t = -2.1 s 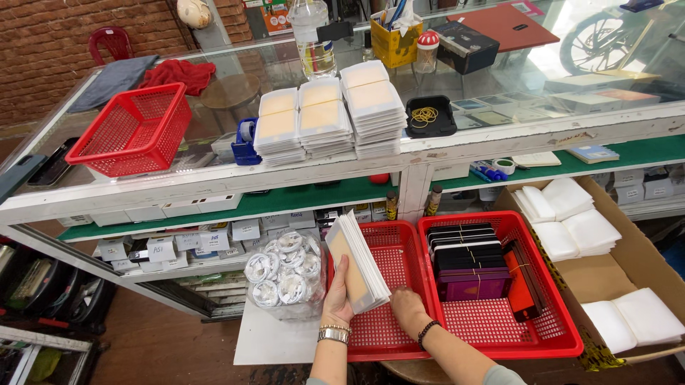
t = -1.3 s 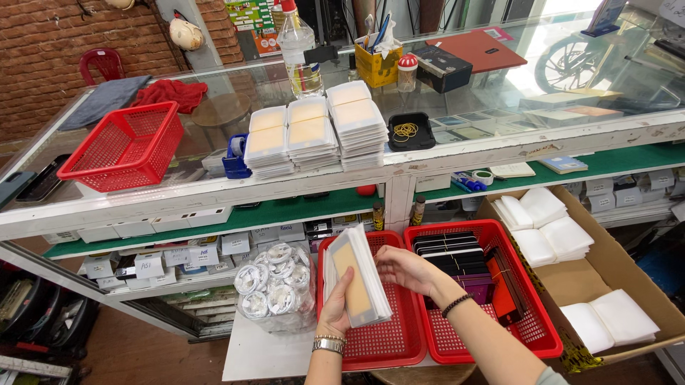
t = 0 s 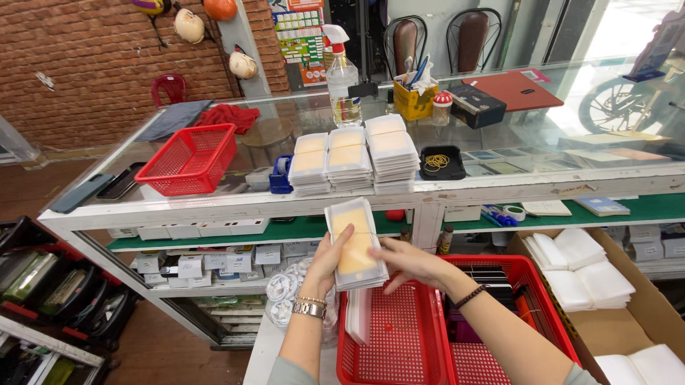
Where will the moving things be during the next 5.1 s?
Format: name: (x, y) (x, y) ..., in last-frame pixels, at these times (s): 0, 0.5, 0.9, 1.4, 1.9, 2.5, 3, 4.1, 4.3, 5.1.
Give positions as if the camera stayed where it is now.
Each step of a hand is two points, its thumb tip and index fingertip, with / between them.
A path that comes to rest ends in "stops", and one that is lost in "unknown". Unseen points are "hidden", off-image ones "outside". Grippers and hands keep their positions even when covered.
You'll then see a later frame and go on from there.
stack of beige panels in white sleeves: (355, 244) (306, 155) (308, 144) stops
bundle of orange and black phone screens: (527, 308) hidden hidden hidden hidden (516, 291) (518, 299) (444, 304) (443, 315) (460, 290)
left hand: (352, 228)/(351, 227) (300, 178)/(297, 173) (300, 145)/(277, 138) (376, 284)/(371, 272) (451, 313)/(457, 306) (450, 319)/(458, 314) (451, 319)/(459, 314) (442, 296)/(462, 306) (441, 304)/(461, 314) (429, 272)/(414, 267)
right hand: (374, 252)/(371, 243) (317, 171)/(317, 158) (321, 172)/(324, 157) (395, 255)/(388, 255) (474, 314)/(474, 307) (513, 309)/(514, 297) (522, 316)/(522, 301) (444, 289)/(448, 289) (445, 282)/(446, 288) (459, 285)/(457, 280)

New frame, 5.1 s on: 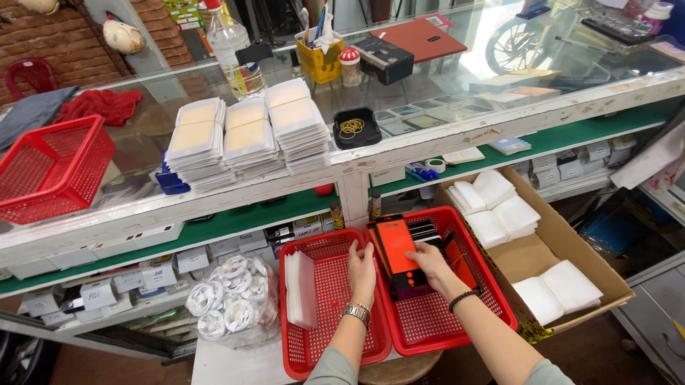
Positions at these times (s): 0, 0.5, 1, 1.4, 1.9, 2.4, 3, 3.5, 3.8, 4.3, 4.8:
bundle of orange and black phone screens: (398, 253) (399, 260) (397, 268) stops
orange and black phone screen: (398, 251) (400, 258) (398, 262) (398, 262) (399, 262) (405, 242) (386, 197) (383, 200) (369, 213) (348, 285) (346, 301)
translucent white sleeve: hidden hidden hidden hidden (300, 265) (318, 263) (344, 270) (350, 270) (353, 274) (347, 286) (346, 302)
left hand: (370, 241)/(356, 237) (367, 255)/(369, 250) (361, 277)/(362, 273) (359, 274)/(361, 274) (312, 280)/(303, 265) (318, 257)/(314, 260) (347, 252)/(349, 251) (352, 253)/(354, 251) (349, 251)/(355, 253) (343, 244)/(349, 246) (325, 268)/(306, 248)
right hand: (400, 246)/(398, 241) (403, 239)/(407, 228) (362, 266)/(358, 267) (357, 269)/(354, 271) (390, 265)/(414, 240) (403, 231)/(399, 228) (390, 201)/(388, 188) (388, 206)/(389, 191) (375, 217)/(374, 204) (357, 243)/(353, 241) (391, 264)/(414, 239)

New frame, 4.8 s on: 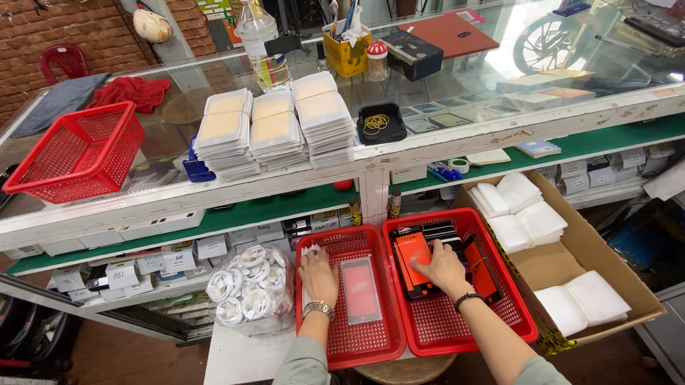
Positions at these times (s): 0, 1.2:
orange and black phone screen: (414, 260) (403, 192)
translucent white sleeve: (314, 256) (372, 263)
left hand: (339, 264)/(321, 243) (370, 247)/(372, 245)
right hand: (406, 264)/(430, 240) (402, 200)/(404, 196)

